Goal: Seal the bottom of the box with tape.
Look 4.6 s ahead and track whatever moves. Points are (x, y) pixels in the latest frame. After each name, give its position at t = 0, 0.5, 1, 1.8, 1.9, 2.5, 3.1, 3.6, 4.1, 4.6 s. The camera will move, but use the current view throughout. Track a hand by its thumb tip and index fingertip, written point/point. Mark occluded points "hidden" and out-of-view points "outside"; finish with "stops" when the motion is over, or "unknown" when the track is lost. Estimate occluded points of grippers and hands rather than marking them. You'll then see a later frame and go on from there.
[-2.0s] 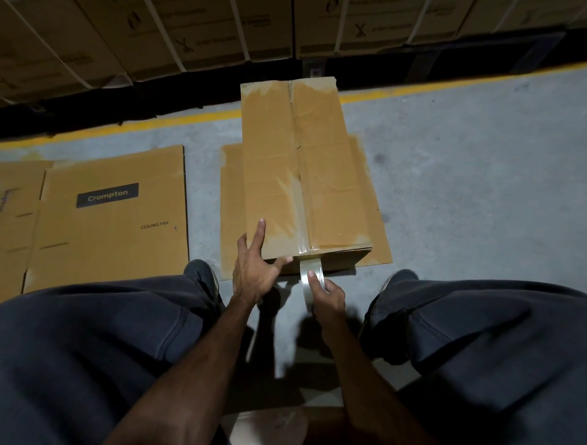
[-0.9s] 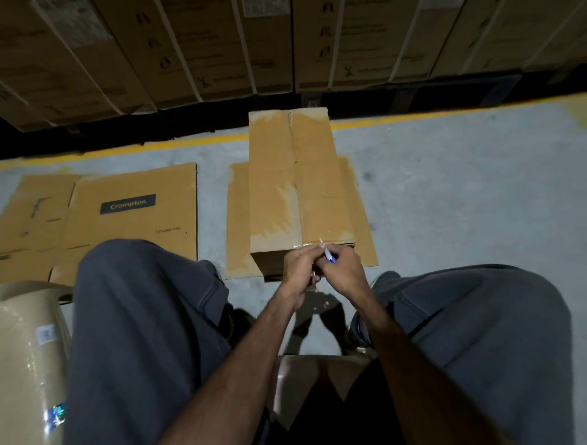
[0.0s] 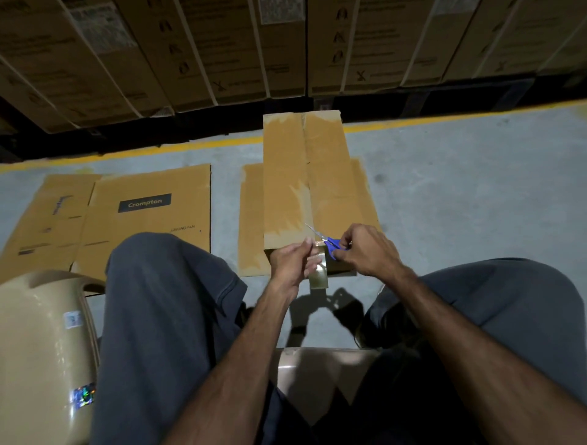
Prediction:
roll of clear tape: (317, 270) (318, 269) (324, 287) (320, 288) (321, 287) (321, 288) (317, 287) (315, 301) (303, 260) (272, 194)
blue-handled scissors: (328, 241) (343, 252) (345, 256) (341, 264) (338, 262) (334, 262) (337, 261) (351, 262) (340, 219) (338, 214)
left hand: (312, 241)/(315, 249) (323, 269)/(296, 254) (322, 265)/(300, 253) (318, 272)/(318, 270) (317, 271)/(317, 269) (318, 270)/(318, 269) (318, 268)/(317, 269) (323, 275)/(320, 277) (308, 238)/(310, 238) (285, 174)/(283, 174)
right hand: (336, 253)/(348, 253) (348, 260)/(360, 261) (347, 264)/(364, 259) (343, 266)/(353, 272) (340, 263)/(349, 271) (338, 263)/(344, 267) (345, 264)/(353, 261) (361, 263)/(366, 264) (350, 226)/(354, 218) (329, 232)/(329, 249)

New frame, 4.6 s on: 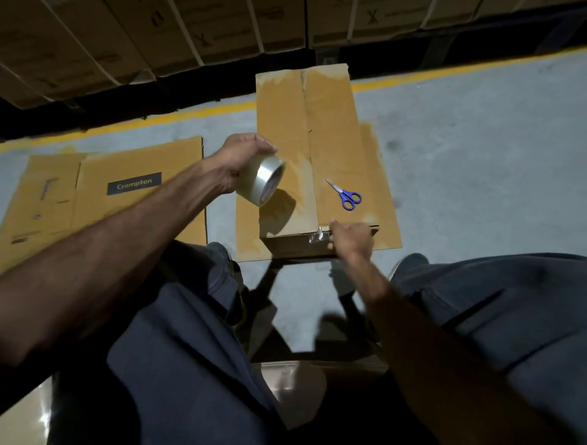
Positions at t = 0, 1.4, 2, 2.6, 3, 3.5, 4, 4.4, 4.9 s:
roll of clear tape: (260, 178) (274, 167) (271, 157) (270, 149) (267, 147) (265, 134) (270, 121) (261, 107) (247, 88)
left hand: (276, 152)/(273, 151) (286, 137)/(283, 137) (282, 126)/(278, 127) (279, 115)/(274, 115) (274, 113)/(270, 115) (274, 97)/(270, 100) (275, 87)/(271, 89) (264, 76)/(262, 77) (247, 56)/(246, 58)
right hand: (333, 218)/(333, 236) (316, 233)/(300, 241) (319, 226)/(319, 220) (330, 239)/(317, 218) (315, 231)/(324, 214) (292, 198)/(308, 177) (292, 173)/(308, 150) (286, 140)/(303, 120) (281, 100)/(299, 86)

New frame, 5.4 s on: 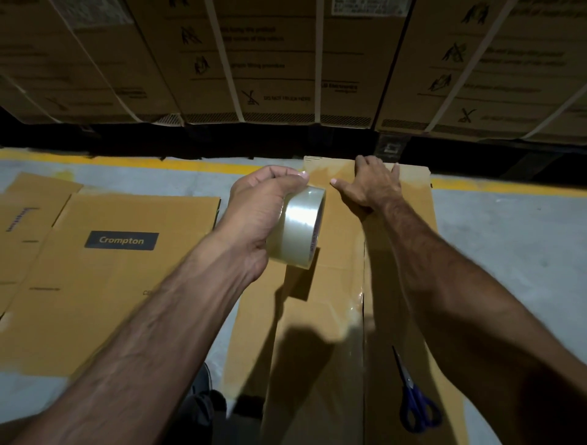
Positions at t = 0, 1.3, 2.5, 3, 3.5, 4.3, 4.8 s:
brown cardboard box: (363, 289) (363, 289) (363, 289) (363, 289) (363, 289) (357, 301) (362, 306)
roll of clear tape: (297, 225) (308, 232) (321, 300) (325, 317) (329, 333) (299, 277) (346, 246)
left hand: (311, 177)/(309, 183) (323, 179)/(321, 182) (354, 254)/(335, 244) unknown
right hand: (332, 178)/(361, 158) (334, 269)/(365, 244) outside unknown

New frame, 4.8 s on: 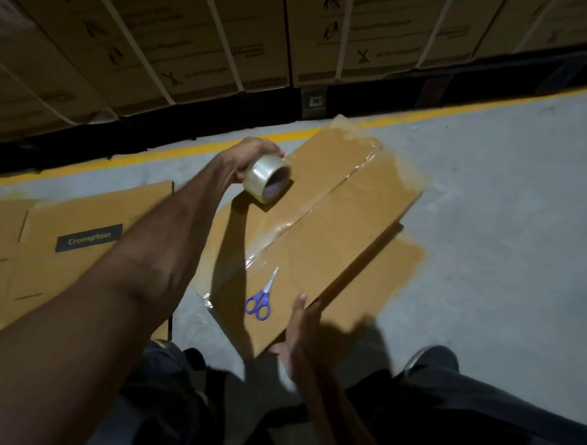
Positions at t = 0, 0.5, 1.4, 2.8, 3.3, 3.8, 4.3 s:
brown cardboard box: (301, 229) (299, 234) (274, 259) (257, 258) stops
roll of clear tape: (267, 178) (273, 183) (313, 212) (381, 315) (372, 312) (392, 281) (407, 225)
left hand: (284, 156)/(280, 158) (295, 163)/(293, 165) (336, 190)/(332, 191) (373, 247)/(368, 251) (377, 263)/(365, 246) (385, 233)/(386, 229) (399, 187)/(393, 173)

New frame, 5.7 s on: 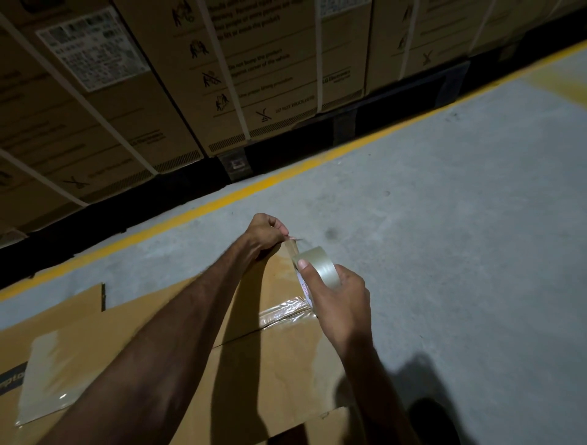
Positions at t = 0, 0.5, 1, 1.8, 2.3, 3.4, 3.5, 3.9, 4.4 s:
roll of clear tape: (317, 273) (316, 274) (314, 280) (372, 420) (364, 424) (366, 420) (365, 417) (365, 419) (366, 426)
left hand: (285, 239)/(283, 238) (290, 232)/(279, 252) (284, 240)/(268, 250) (283, 240)/(269, 255) (283, 240)/(268, 255) (283, 238)/(269, 253) (285, 238)/(272, 258) (283, 299)/(262, 272) outside/(183, 414)
right hand: (304, 260)/(315, 290) (303, 259)/(317, 293) (300, 265)/(316, 294) (360, 398)/outside (357, 412)/outside (360, 409)/outside (358, 406)/outside (356, 405)/outside outside

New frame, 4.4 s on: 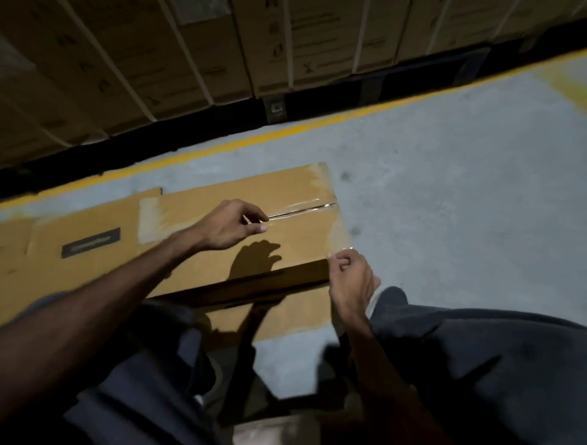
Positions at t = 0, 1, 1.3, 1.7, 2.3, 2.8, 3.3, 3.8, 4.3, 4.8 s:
roll of clear tape: (354, 273) (355, 279) (355, 279) (355, 279) (355, 279) (356, 280) (357, 284) (360, 290) stops
blue-handled scissors: (189, 258) (196, 261) (261, 255) (269, 249) (375, 225) (388, 254) (386, 260) (385, 261) (381, 263) (374, 263)
left hand: (268, 227)/(267, 222) (138, 233)/(139, 230) (189, 228)/(188, 222) (231, 238)/(231, 230) (330, 283)/(330, 283) (360, 274)/(338, 267) (356, 278)/(334, 267) (352, 276)/(336, 266) (355, 277)/(357, 272) (359, 275)/(358, 271)
right hand: (331, 254)/(334, 259) (190, 265)/(201, 266) (253, 260)/(269, 260) (274, 258)/(280, 252) (383, 234)/(392, 227) (402, 258)/(405, 255) (396, 274)/(399, 255) (394, 272)/(398, 258) (387, 274)/(394, 262) (380, 274)/(388, 262)

